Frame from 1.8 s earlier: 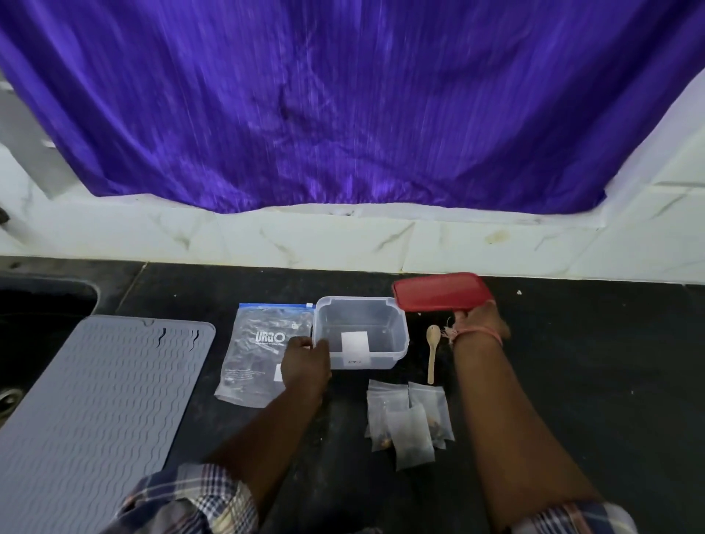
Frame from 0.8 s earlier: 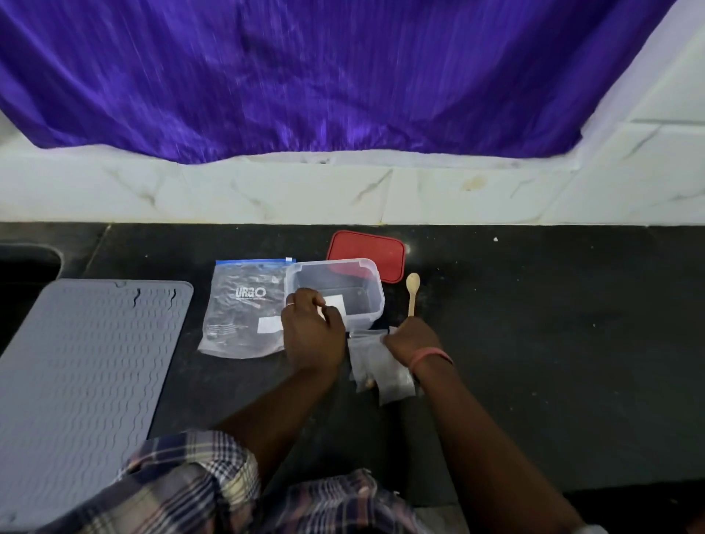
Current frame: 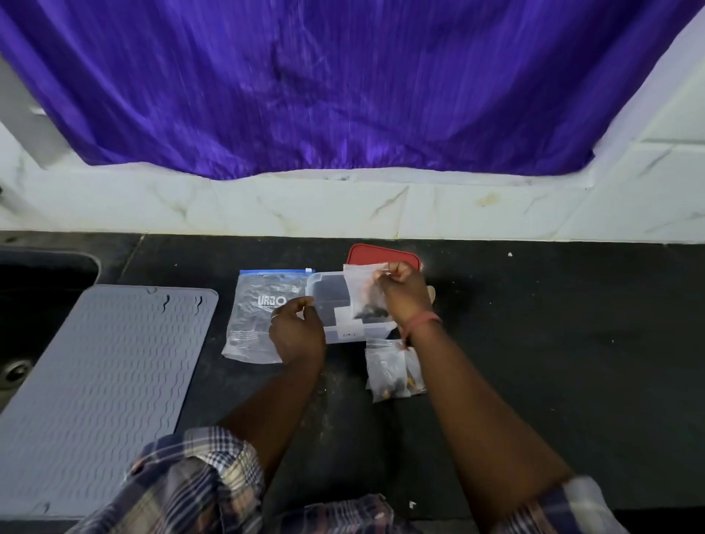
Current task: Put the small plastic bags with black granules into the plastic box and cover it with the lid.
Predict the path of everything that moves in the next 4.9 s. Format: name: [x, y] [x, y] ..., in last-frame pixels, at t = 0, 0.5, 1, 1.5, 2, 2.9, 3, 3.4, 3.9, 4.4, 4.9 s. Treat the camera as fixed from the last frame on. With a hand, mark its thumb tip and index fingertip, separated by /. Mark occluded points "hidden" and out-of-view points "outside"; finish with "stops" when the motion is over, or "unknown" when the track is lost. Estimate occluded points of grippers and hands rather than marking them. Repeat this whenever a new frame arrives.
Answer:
small plastic bag of granules: [367, 292] [327, 311] [330, 311] [330, 311] [330, 311] hidden hidden hidden hidden hidden hidden
small plastic bag of granules: [387, 371] [387, 371] [387, 371] [383, 369] [354, 293] [333, 312] stops
small plastic bag of granules: hidden hidden hidden hidden [377, 368] [377, 368] [377, 368] [375, 371] [364, 306] [363, 308] [356, 314]
right hand: [381, 277]/[378, 275] [347, 286]/[352, 295] [412, 281]/[406, 289] [383, 355]/[393, 362] [360, 278]/[363, 280] [356, 272]/[358, 283] [395, 264]/[389, 280] [380, 363]/[394, 355] [372, 299]/[372, 303] [364, 294]/[365, 283] [363, 302]/[365, 291]

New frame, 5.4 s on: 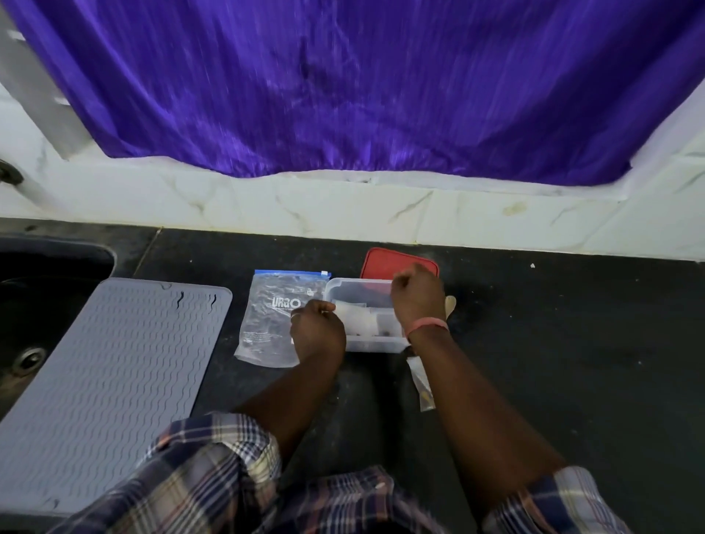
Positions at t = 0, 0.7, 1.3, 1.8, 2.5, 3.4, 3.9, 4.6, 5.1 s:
red plastic lid: [394, 265] [394, 265] [394, 265] [394, 265] [394, 265] [394, 265] [394, 265] [413, 255] [428, 257]
small plastic bag of granules: [421, 380] [434, 387] [390, 306] [375, 319] [390, 322] hidden hidden hidden hidden
small plastic bag of granules: hidden hidden [423, 399] [423, 399] [425, 394] [382, 321] [389, 323] stops
left hand: [324, 313]/[334, 305] [339, 329]/[335, 313] [333, 315]/[330, 301] [329, 317]/[334, 304] [335, 335]/[336, 319] [325, 327]/[333, 314] [326, 326]/[334, 316] [317, 316]/[323, 302] [332, 296]/[332, 279]
right hand: [403, 276]/[398, 280] [432, 375]/[447, 375] [394, 304]/[398, 304] [390, 300]/[395, 288] [417, 391]/[435, 385] [389, 312]/[393, 298] [406, 260]/[408, 267] [426, 282]/[423, 282] [451, 241]/[441, 225]

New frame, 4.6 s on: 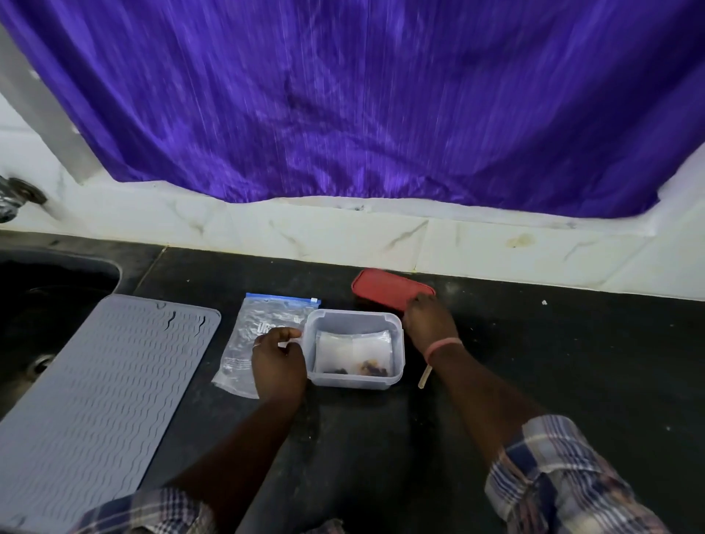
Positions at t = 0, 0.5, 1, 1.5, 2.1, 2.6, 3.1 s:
red plastic lid: [392, 290] [390, 300] [317, 335] [334, 358] [336, 344] [340, 342] [342, 329]
clear plastic box: [354, 349] [350, 358] [350, 358] [349, 366] [347, 359] [347, 361] [348, 354]
left hand: [289, 348]/[297, 334] [303, 329]/[305, 311] [300, 301]/[309, 300] [305, 341]/[309, 332] [305, 326]/[304, 313] [304, 304]/[302, 326] [316, 295]/[310, 326]
right hand: [414, 316]/[412, 315] [435, 276]/[424, 259] [401, 280]/[389, 265] [396, 337]/[396, 334] [397, 329]/[392, 319] [400, 326]/[392, 328] [407, 324]/[401, 328]

